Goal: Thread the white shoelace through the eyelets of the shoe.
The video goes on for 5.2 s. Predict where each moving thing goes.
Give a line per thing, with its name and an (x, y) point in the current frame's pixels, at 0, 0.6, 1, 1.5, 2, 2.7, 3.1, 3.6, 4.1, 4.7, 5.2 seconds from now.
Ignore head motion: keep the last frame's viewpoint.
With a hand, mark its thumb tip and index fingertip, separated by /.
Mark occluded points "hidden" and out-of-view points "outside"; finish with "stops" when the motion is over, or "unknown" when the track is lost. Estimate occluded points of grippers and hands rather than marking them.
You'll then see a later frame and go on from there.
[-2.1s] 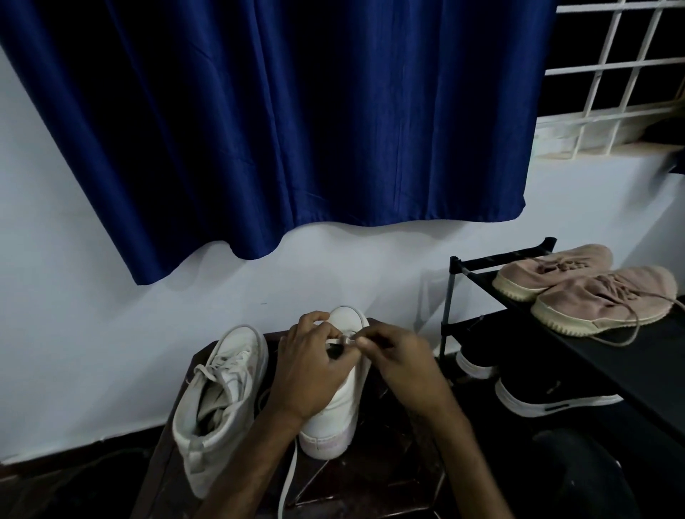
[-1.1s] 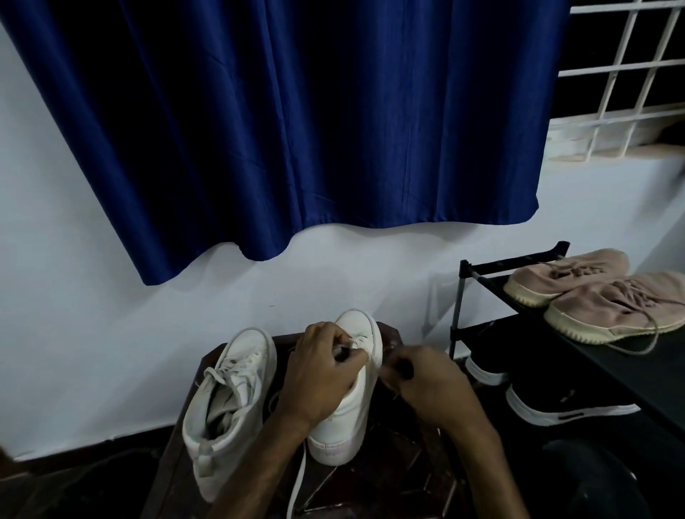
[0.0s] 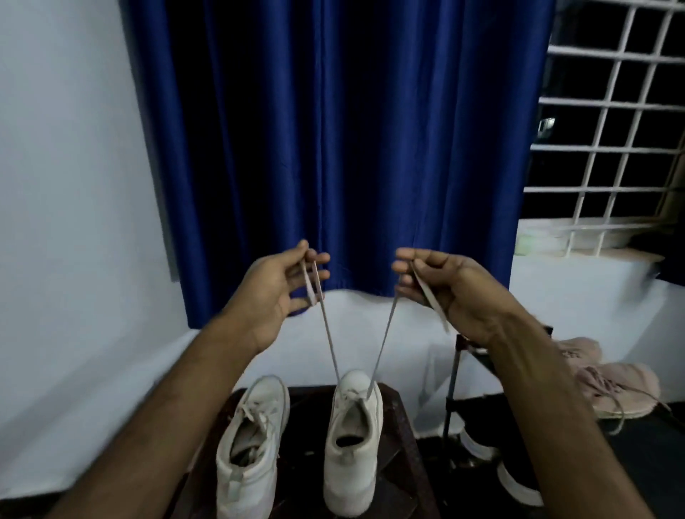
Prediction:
white sneaker: (352, 441) (352, 441) (352, 441) (352, 441) (352, 441) (352, 441) (352, 441) (352, 441) (363, 439) (368, 434) (370, 433)
white shoelace: (351, 337) (353, 250) (358, 257) (359, 263) (352, 289) (344, 326) (365, 338) (355, 365) (367, 375) (364, 398) (366, 416)
left hand: (308, 245)/(319, 259) (335, 155)/(326, 145) (359, 139)/(358, 143) (368, 139)/(332, 147) (364, 237)/(375, 264) (368, 266)/(362, 294) (367, 326)/(373, 348) (357, 342)/(364, 340) (368, 419)/(358, 388) (364, 394)/(344, 371) (355, 400)/(346, 375)
right hand: (417, 270)/(398, 258) (371, 147)/(358, 159) (367, 135)/(354, 133) (367, 139)/(352, 142) (402, 206)/(391, 209) (377, 269)/(372, 291) (370, 256)/(359, 266) (351, 339)/(353, 364) (366, 334)/(363, 365) (358, 399)/(357, 416) (379, 411)/(381, 416)

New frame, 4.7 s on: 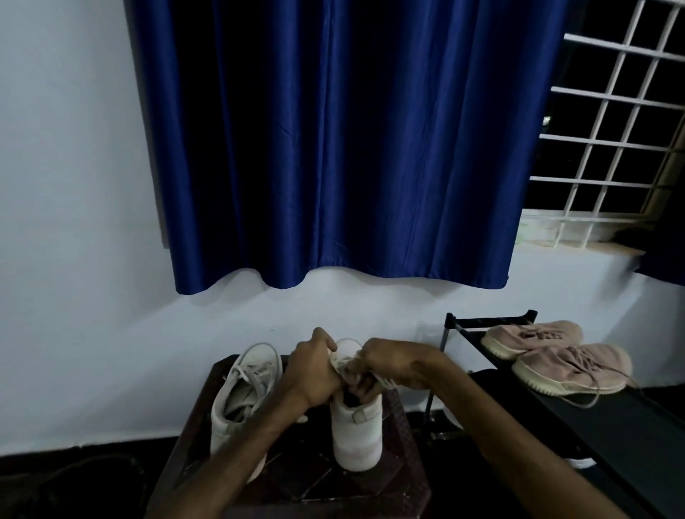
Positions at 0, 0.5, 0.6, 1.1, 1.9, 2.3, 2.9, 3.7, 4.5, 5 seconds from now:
white sneaker: (355, 408) (357, 408) (356, 408) (356, 409) (355, 411) (355, 408) (356, 408) (355, 409) (357, 404) (340, 389)
white sneaker: (244, 405) (244, 405) (244, 405) (244, 405) (244, 405) (244, 405) (244, 405) (244, 405) (244, 405) (248, 386)
white shoelace: (354, 372) (355, 390) (355, 391) (353, 396) (350, 384) (355, 387) (353, 379) (347, 376) (351, 377) (327, 383)
left hand: (354, 369)/(335, 347) (345, 375)/(337, 352) (343, 376)/(336, 353) (338, 373)/(336, 356) (337, 375)/(334, 355) (342, 379)/(335, 357) (346, 375)/(336, 357) (355, 375)/(335, 356) (356, 384)/(340, 366) (260, 410)/(248, 437)
right hand: (348, 373)/(347, 389) (368, 385)/(370, 390) (361, 369)/(362, 369) (364, 387)/(365, 392) (361, 395)/(359, 390) (379, 406)/(357, 378) (367, 385)/(368, 371) (350, 392)/(360, 379) (357, 381)/(369, 383) (321, 397)/(335, 414)

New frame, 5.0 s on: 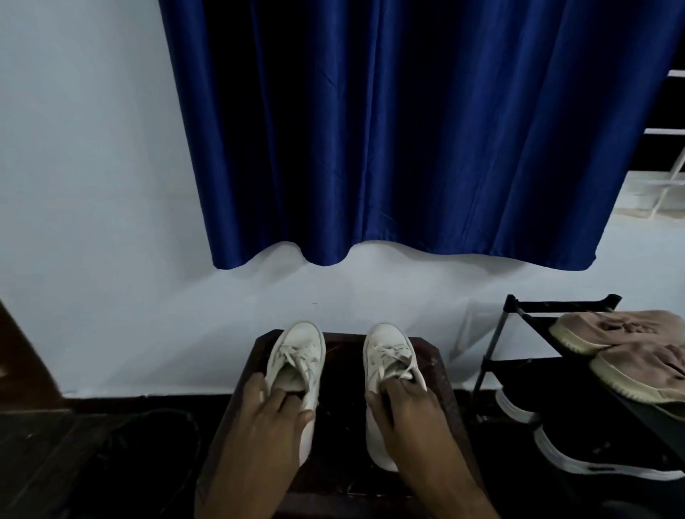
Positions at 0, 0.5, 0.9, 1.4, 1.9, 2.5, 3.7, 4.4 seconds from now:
white sneaker: (392, 385) (371, 388) (359, 384) (367, 394) (375, 401) outside outside outside
white sneaker: (292, 383) (303, 391) (304, 390) (306, 398) (317, 393) (642, 302) outside outside
left hand: (305, 398)/(293, 421) (334, 429)/(313, 447) (324, 476)/(314, 436) outside/(332, 452) (323, 485)/(326, 451) (594, 349)/(604, 346) outside outside
right hand: (370, 389)/(383, 406) (353, 423)/(361, 421) (341, 412)/(350, 425) (337, 452)/(348, 441) (351, 507)/(353, 454) (633, 431)/(659, 401) outside outside

